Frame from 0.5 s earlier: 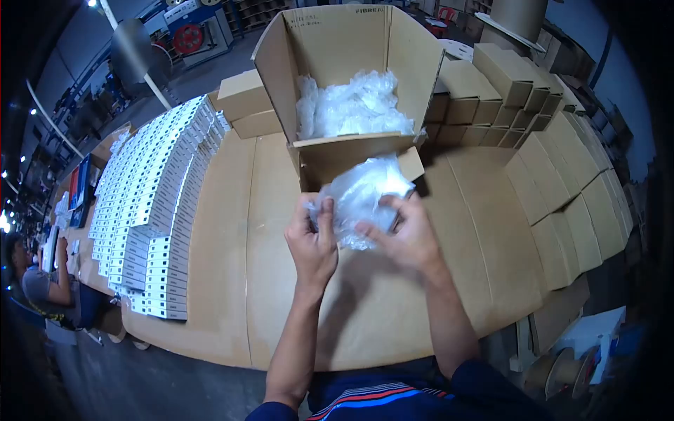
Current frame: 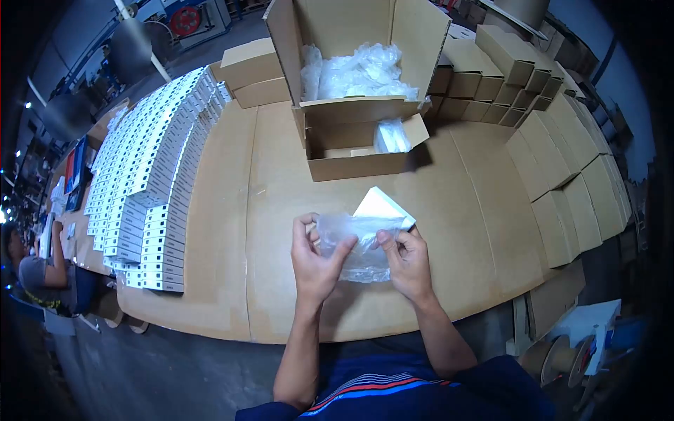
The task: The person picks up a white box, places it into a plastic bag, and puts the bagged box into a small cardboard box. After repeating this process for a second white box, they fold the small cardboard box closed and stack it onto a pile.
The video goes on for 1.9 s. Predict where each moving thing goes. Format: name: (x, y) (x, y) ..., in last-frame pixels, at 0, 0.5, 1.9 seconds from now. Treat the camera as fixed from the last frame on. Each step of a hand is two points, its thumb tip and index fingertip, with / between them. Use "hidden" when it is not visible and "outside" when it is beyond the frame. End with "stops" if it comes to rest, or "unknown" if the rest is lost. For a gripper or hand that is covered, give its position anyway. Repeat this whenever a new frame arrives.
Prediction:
clear plastic bag: (358, 247) (356, 250) (370, 269)
small white box: (382, 213) (388, 218) (391, 232)
small white box: (315, 234) (320, 275) hidden
left hand: (346, 229)/(329, 220) (333, 254)/(325, 247) (363, 237)/(358, 235)
right hand: (378, 235)/(373, 242) (378, 240)/(380, 235) (377, 256)/(382, 250)

